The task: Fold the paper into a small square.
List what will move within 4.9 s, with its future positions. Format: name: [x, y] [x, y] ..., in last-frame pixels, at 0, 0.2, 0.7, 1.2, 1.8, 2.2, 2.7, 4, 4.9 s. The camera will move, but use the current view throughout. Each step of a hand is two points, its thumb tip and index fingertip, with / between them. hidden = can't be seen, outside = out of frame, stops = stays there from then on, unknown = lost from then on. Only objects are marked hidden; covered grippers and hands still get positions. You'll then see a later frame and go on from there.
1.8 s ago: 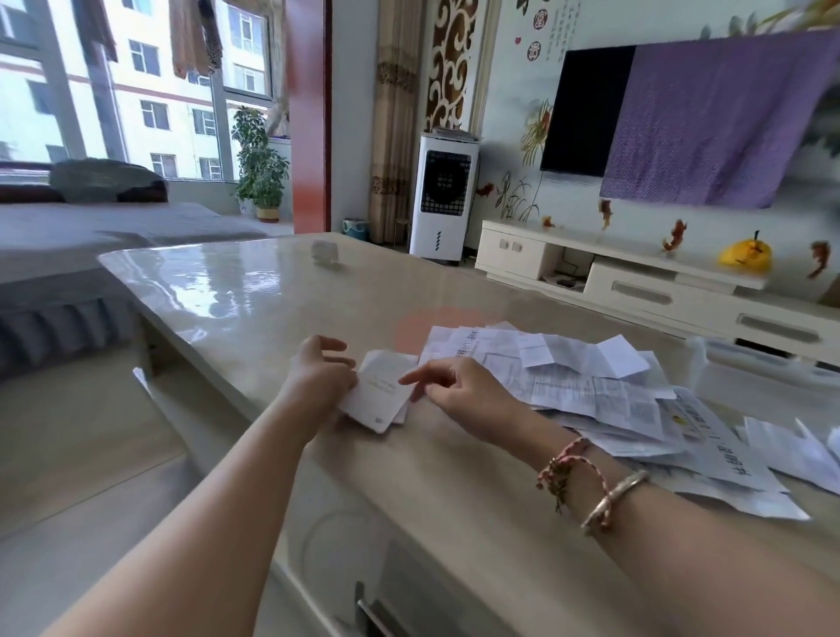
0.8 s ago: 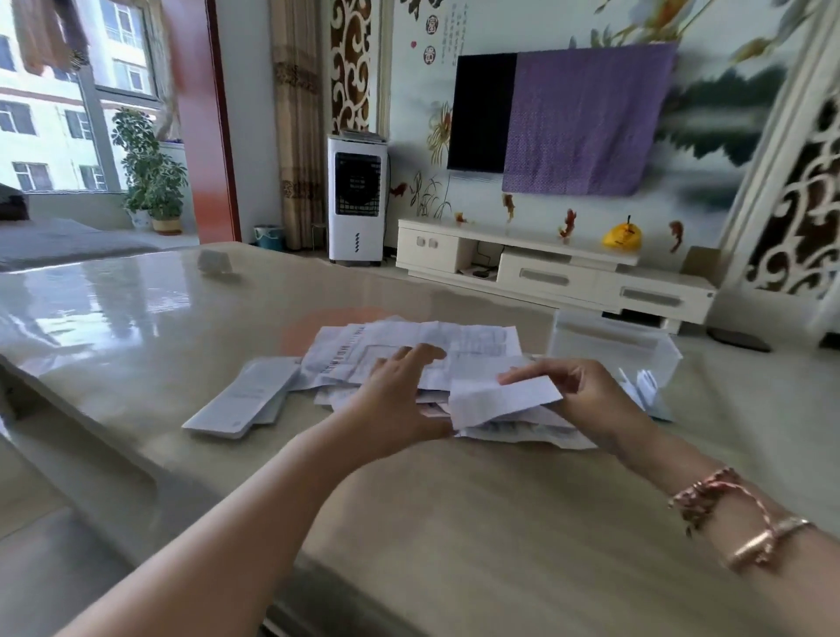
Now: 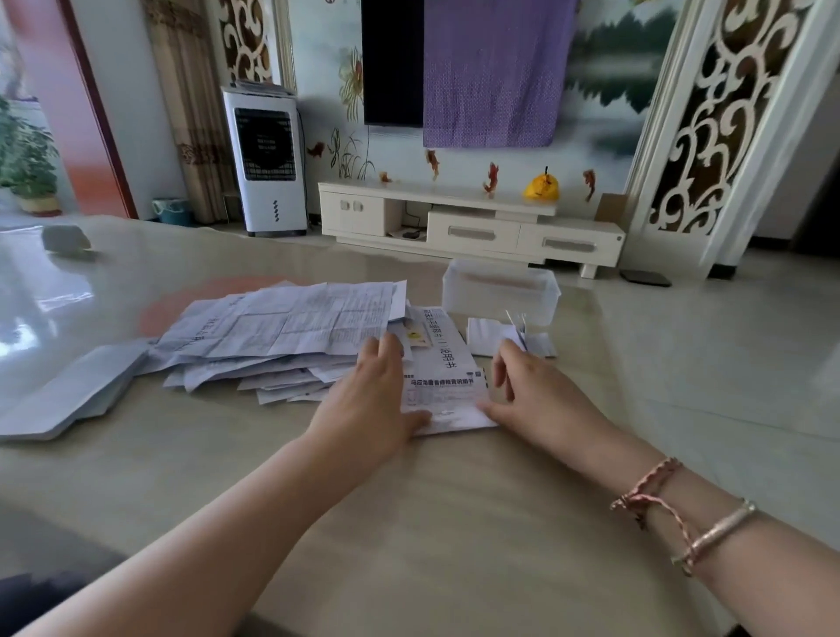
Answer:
small white paper slip: [446, 407] [448, 415] [445, 400] [446, 399] [446, 418] [423, 408] [432, 418] [555, 345] [566, 338]
left hand: [432, 410]/[405, 354] [429, 417]/[430, 384] [422, 390]/[410, 405] [423, 388]/[419, 374] [444, 416]/[431, 403] [403, 402]/[411, 380] [431, 427]/[424, 409] [429, 364]/[438, 355] [297, 350]/[314, 344]
right hand: [475, 400]/[497, 384] [450, 426]/[455, 399] [468, 381]/[477, 394] [462, 396]/[458, 370] [463, 423]/[448, 424] [423, 421]/[440, 405] [445, 423]/[457, 396] [588, 354]/[565, 345] [361, 321]/[354, 314]

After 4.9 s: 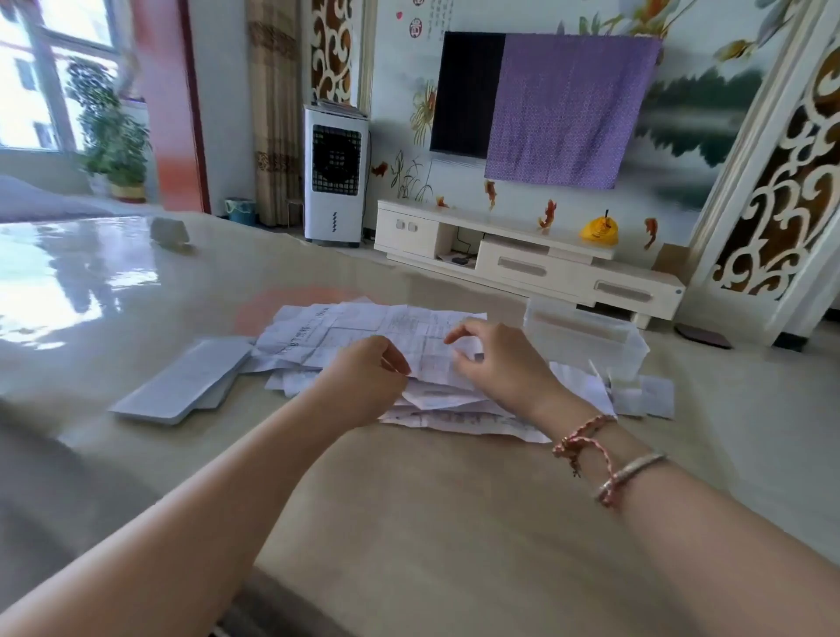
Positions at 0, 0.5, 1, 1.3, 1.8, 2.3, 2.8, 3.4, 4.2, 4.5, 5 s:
densely printed leaflet: [400, 336] [379, 330] [409, 343] [472, 374] [518, 406] [543, 423] [521, 448] [507, 442] [510, 444] [529, 444] [536, 452]
left hand: [395, 370]/[410, 367] [287, 354]/[302, 360] [374, 362]/[347, 302] [427, 398]/[434, 366] [466, 437]/[475, 434] [462, 417]/[466, 421] [456, 436]/[437, 444] [425, 413]/[423, 410] [495, 441]/[464, 416] [507, 468]/[477, 420] [528, 489]/[504, 434]
right hand: [454, 349]/[446, 341] [335, 367]/[345, 349] [487, 367]/[478, 367] [538, 408]/[539, 411] [550, 466]/[527, 460] [607, 426]/[586, 461] [583, 417]/[613, 448] [546, 394]/[568, 415] [500, 454]/[512, 414] [576, 460]/[566, 429] [573, 484]/[540, 442]

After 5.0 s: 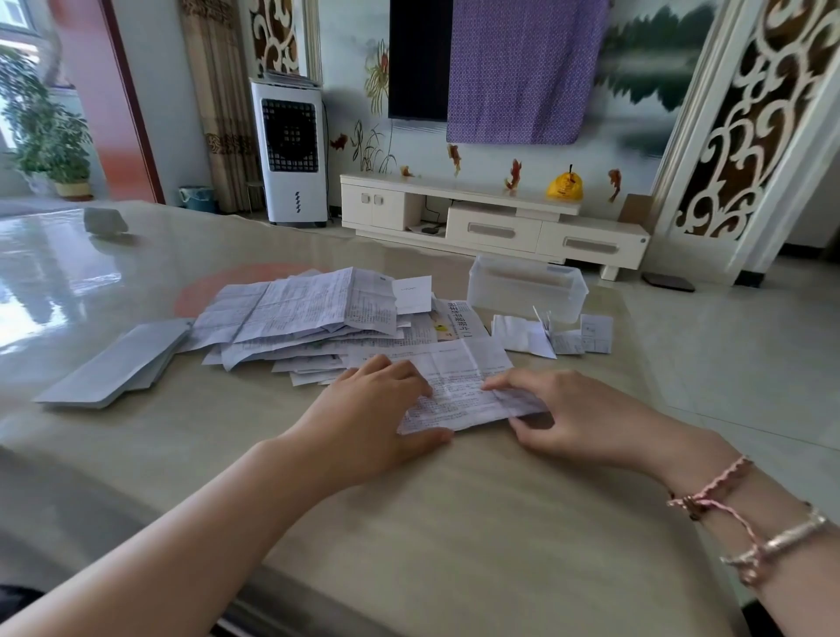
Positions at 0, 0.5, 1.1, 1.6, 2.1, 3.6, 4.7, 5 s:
densely printed leaflet: [459, 390] [462, 386] [441, 398] [443, 401] [475, 409] [462, 425] [464, 412] [456, 407]
left hand: [459, 426]/[443, 381] [421, 386]/[402, 394] [371, 372]/[369, 355] [403, 379]/[410, 371] [457, 410]/[456, 383] [449, 411]/[440, 389] [471, 436]/[447, 413] [448, 405]/[423, 399]
right hand: [507, 419]/[477, 385] [508, 371]/[514, 391] [494, 383]/[515, 398] [469, 404]/[475, 381] [518, 414]/[488, 396] [450, 391]/[456, 366] [494, 423]/[478, 422] [455, 400]/[473, 390]

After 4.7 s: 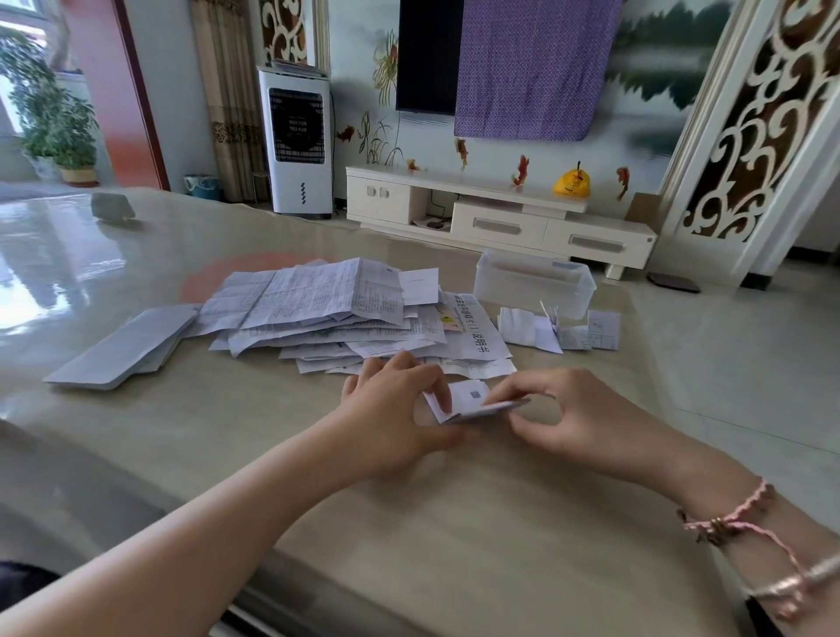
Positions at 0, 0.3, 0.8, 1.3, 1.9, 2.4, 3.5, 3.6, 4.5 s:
densely printed leaflet: [472, 403] [463, 399] [468, 408] [537, 396] [639, 349] [599, 336] [622, 337] stops
leaflet with bold Chinese title: [302, 296] [302, 296] [302, 296] [302, 296] [302, 296] [302, 296] [274, 290] [274, 290] [420, 331]
left hand: [478, 428]/[453, 405] [454, 397]/[430, 391] [462, 406]/[450, 380] [524, 381]/[510, 372] [501, 350]/[500, 349] [495, 349]/[497, 350] [241, 316]/[254, 317] [226, 314]/[240, 315] [361, 324]/[359, 299]
right hand: [501, 415]/[485, 414] [461, 392]/[480, 383] [453, 430]/[460, 388] [513, 393]/[537, 383] [658, 353]/[650, 344] [610, 323]/[604, 324] [316, 310]/[321, 273] [301, 320]/[299, 281] [519, 346]/[499, 350]

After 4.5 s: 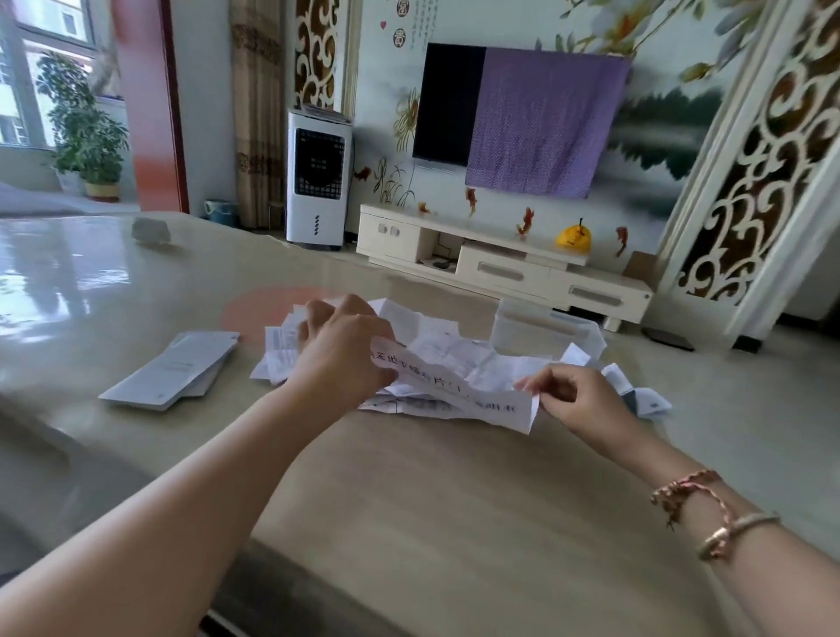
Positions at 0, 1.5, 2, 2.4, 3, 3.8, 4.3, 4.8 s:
leaflet with bold Chinese title: [453, 377] [514, 447] [511, 448] [510, 447] [519, 440] [520, 428] stops
left hand: [399, 366]/[398, 343] [456, 409]/[447, 366] [455, 413]/[457, 393] [486, 432]/[511, 425] [521, 475]/[510, 430] [478, 399]/[451, 377] [474, 404]/[455, 365] [523, 427]/[490, 417]
right hand: [541, 398]/[523, 400] [555, 414]/[574, 429] [559, 418]/[576, 396] [517, 475]/[508, 447] [558, 462]/[532, 457] [562, 402]/[581, 424] [561, 407]/[578, 417] [512, 430]/[524, 398]

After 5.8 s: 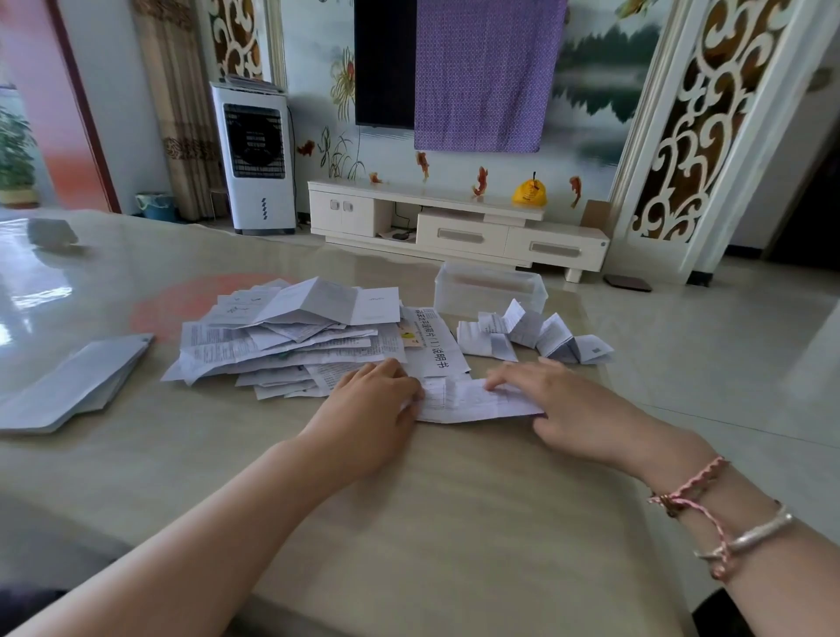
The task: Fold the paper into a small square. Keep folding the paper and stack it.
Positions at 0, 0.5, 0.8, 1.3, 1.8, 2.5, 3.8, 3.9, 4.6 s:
leaflet with bold Chinese title: [459, 399] [466, 410] [450, 408] [415, 407] [409, 408] [423, 406] [431, 410] [429, 416] [420, 420]
left hand: [422, 395]/[428, 389] [444, 436]/[450, 397] [433, 436]/[411, 387] [403, 427]/[375, 377] [404, 425]/[376, 378] [418, 408]/[403, 390] [440, 414]/[415, 425] [423, 400]/[404, 430] [414, 403]/[404, 388]
right hand: [539, 409]/[481, 387] [477, 390]/[478, 374] [446, 374]/[448, 367] [402, 389]/[391, 367] [394, 383]/[387, 360] [404, 435]/[416, 379] [442, 418]/[435, 417] [435, 403]/[440, 416] [414, 405]/[441, 377]

